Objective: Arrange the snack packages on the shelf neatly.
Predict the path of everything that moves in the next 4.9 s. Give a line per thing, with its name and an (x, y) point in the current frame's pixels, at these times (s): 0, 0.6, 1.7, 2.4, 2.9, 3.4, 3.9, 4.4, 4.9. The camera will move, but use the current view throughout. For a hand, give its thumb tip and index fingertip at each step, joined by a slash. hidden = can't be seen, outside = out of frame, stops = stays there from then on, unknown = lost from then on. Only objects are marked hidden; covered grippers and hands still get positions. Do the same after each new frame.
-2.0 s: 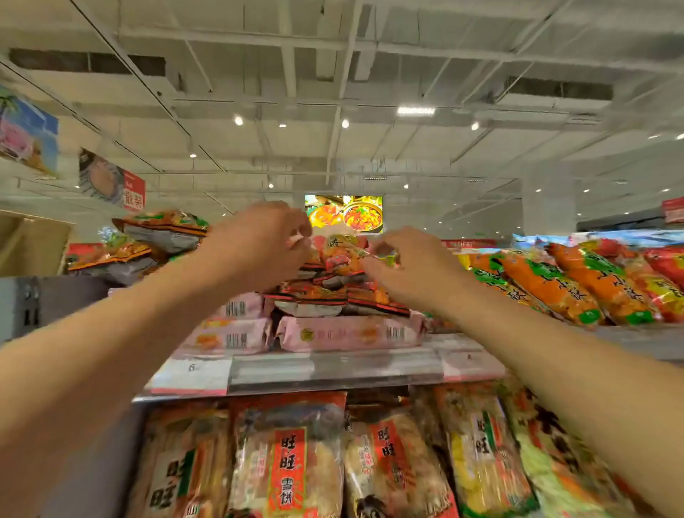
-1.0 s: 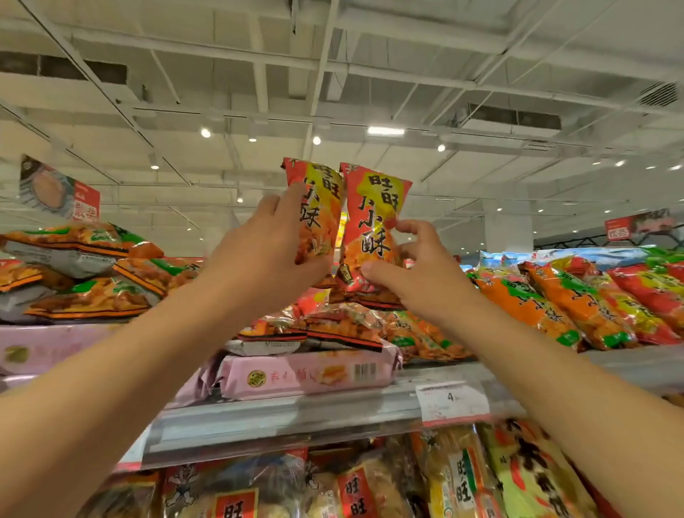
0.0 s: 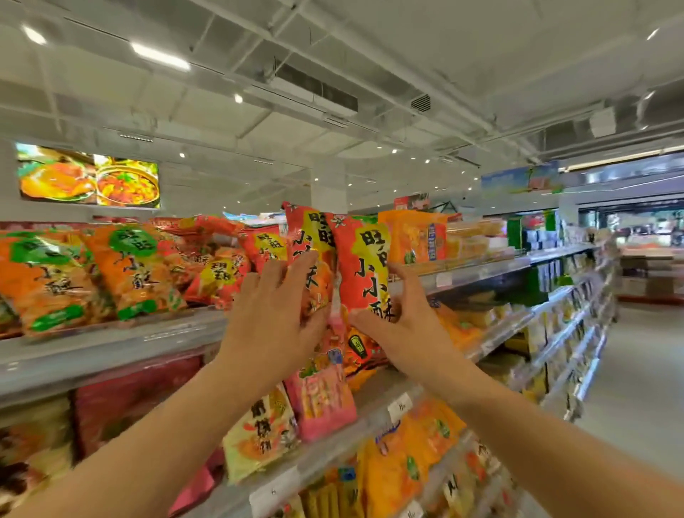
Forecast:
red and yellow snack bag: (312, 256) (327, 243) (321, 259) stops
red and yellow snack bag: (367, 283) (367, 223) (343, 249) hidden hidden hidden hidden (348, 247) (348, 247)
red and yellow snack bag: hidden hidden hidden hidden hidden hidden hidden outside (272, 241)
red and yellow snack bag: hidden hidden hidden hidden hidden hidden hidden outside (335, 246)
left hand: (325, 308)/(311, 250) (349, 257)/(325, 232) (344, 272)/(324, 252) outside unknown
right hand: (352, 306)/(385, 256) (359, 238)/(376, 210) (348, 275)/(356, 238) outside outside unknown

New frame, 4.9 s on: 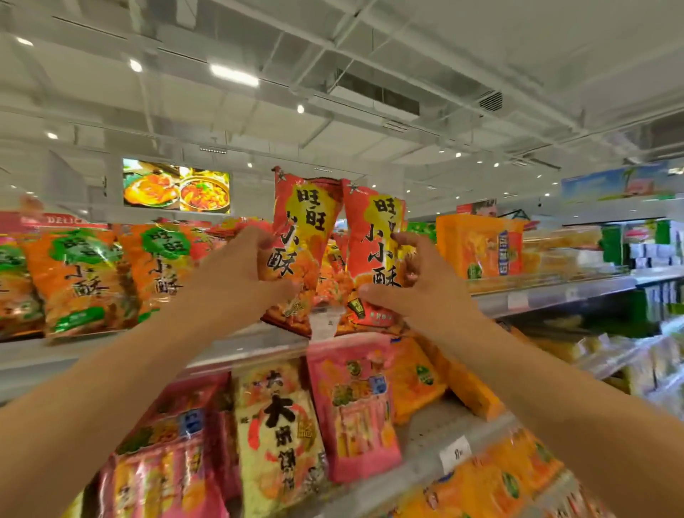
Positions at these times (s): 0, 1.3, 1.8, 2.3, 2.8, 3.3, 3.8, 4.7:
red and yellow snack bag: (299, 246) (283, 273) stops
red and yellow snack bag: (376, 254) (330, 265) stops
left hand: (303, 281)/(277, 242) (305, 293)/(265, 279) (165, 367)/(131, 331) unknown
right hand: (353, 289)/(387, 237) (325, 287)/(339, 246) (236, 349)/(214, 308) outside unknown

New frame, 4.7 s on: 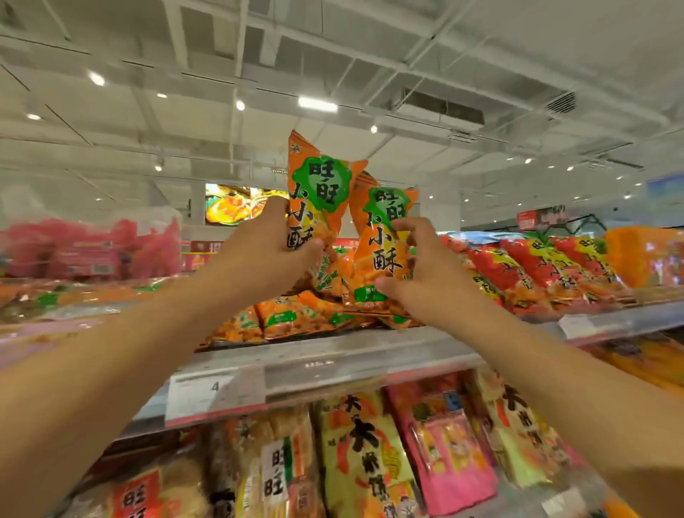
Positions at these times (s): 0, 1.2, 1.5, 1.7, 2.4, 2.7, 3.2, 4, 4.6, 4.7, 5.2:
orange and green snack bag: (318, 208) (363, 280) (372, 282) stops
orange and green snack bag: (382, 246) (422, 277) stops
orange and green snack bag: hidden hidden hidden hidden outside outside outside (155, 266) (345, 259) (309, 255) (245, 283)
orange and green snack bag: hidden hidden hidden hidden outside outside outside (192, 272) (436, 277) (440, 259) (313, 260)
left hand: (323, 236)/(297, 217) (388, 289)/(344, 263) (331, 323)/(312, 305) (175, 384)/(156, 374) outside outside outside (140, 341)/(134, 229) (363, 313)/(341, 227) (333, 305)/(302, 224) (270, 323)/(232, 261)
right hand: (370, 278)/(389, 224) (433, 303)/(430, 263) (358, 352)/(333, 314) (210, 393)/(174, 335) outside outside outside (176, 356)/(223, 257) (441, 327)/(451, 258) (439, 310)/(449, 245) (312, 295)/(324, 250)

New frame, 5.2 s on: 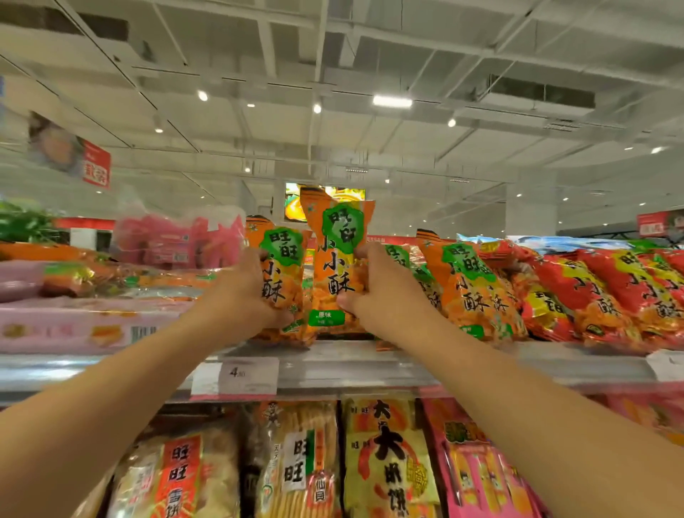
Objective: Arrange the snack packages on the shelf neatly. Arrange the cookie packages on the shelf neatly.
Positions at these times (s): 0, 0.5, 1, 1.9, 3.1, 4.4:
orange and green snack bag: (278, 280) (306, 294) (301, 286) stops
orange and green snack bag: (338, 262) (354, 294) (353, 288) stops
red-edged snow rice cracker bag: (39, 462) (39, 462) (39, 462) (39, 462) (33, 494) outside
green-edged senbei cracker bag: (297, 459) (297, 459) (297, 459) (297, 459) (284, 458) (117, 481)
left hand: (295, 319)/(267, 258) (324, 318)/(291, 256) (304, 314)/(301, 285) outside outside outside
right hand: (334, 297)/(351, 253) (361, 314)/(373, 266) (367, 322)/(372, 281) outside outside/(249, 490) outside/(139, 496)

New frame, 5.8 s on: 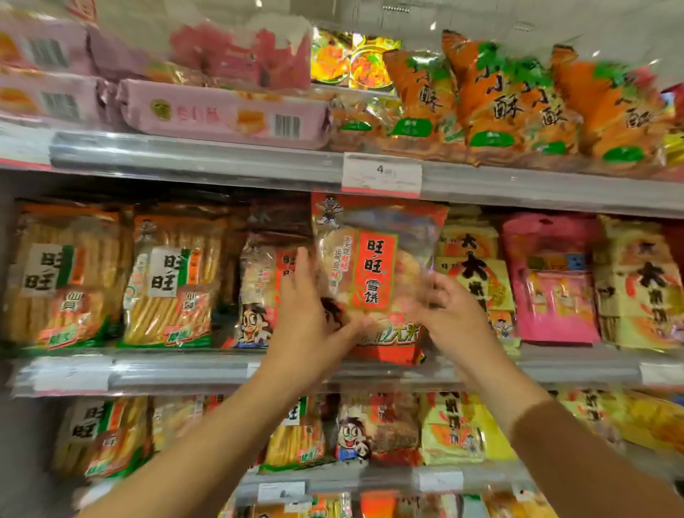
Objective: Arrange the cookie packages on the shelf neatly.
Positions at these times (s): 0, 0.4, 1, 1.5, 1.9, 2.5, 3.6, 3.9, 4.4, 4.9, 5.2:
red-edged snow rice cracker bag: (374, 276) (389, 275) (382, 280) stops
red-edged snow rice cracker bag: (187, 422) (187, 422) (187, 422) (187, 422) (187, 422) (210, 423) outside outside (227, 505) (283, 420) (289, 425)
green-edged senbei cracker bag: (294, 433) (294, 433) (294, 433) (294, 433) (294, 433) (295, 424) (179, 420) (177, 419) (171, 432) stops
left hand: (374, 321)/(304, 247) (325, 363)/(318, 315) (319, 367)/(306, 322) (248, 413)/(263, 373) (187, 460)/(152, 418) (208, 441)/(177, 427) outside outside outside (264, 454)/(230, 405) (261, 485)/(257, 444)
right hand: (395, 301)/(410, 277) (417, 291)/(425, 275) (382, 327)/(388, 286) (320, 373)/(320, 336) (318, 385)/(335, 345) (285, 424)/(324, 410) (159, 452)/(206, 415) (167, 466)/(219, 412) (267, 498)/(276, 485) (310, 403)/(325, 417) (315, 419)/(324, 415)

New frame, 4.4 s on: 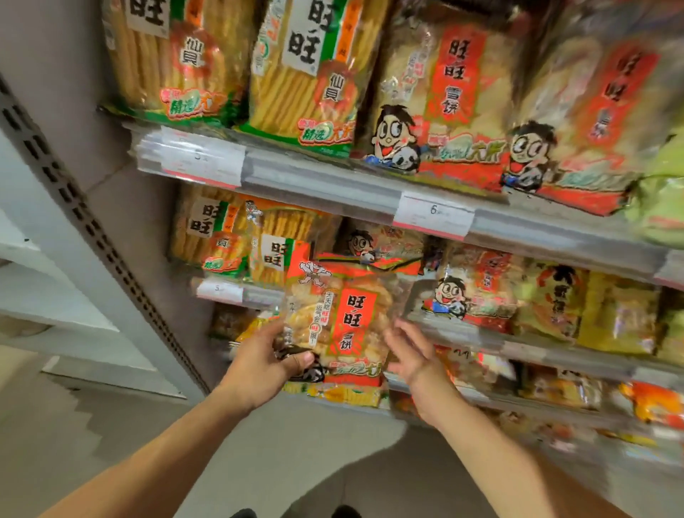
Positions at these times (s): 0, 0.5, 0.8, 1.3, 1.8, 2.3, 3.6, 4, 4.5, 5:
red-edged snow rice cracker bag: (344, 323) (393, 263) (391, 269) (383, 269) (377, 270) (377, 270) (377, 270) (377, 270) hidden hidden
left hand: (310, 356)/(307, 328) (373, 289)/(341, 236) (363, 313)/(357, 278) (350, 334)/(360, 292) (570, 319)/(608, 293) (624, 293)/(645, 221) outside outside outside outside
right hand: (380, 326)/(381, 317) (420, 254)/(430, 270) (415, 270)/(421, 269) (411, 304)/(421, 276) (620, 332)/(621, 311) outside outside outside outside outside

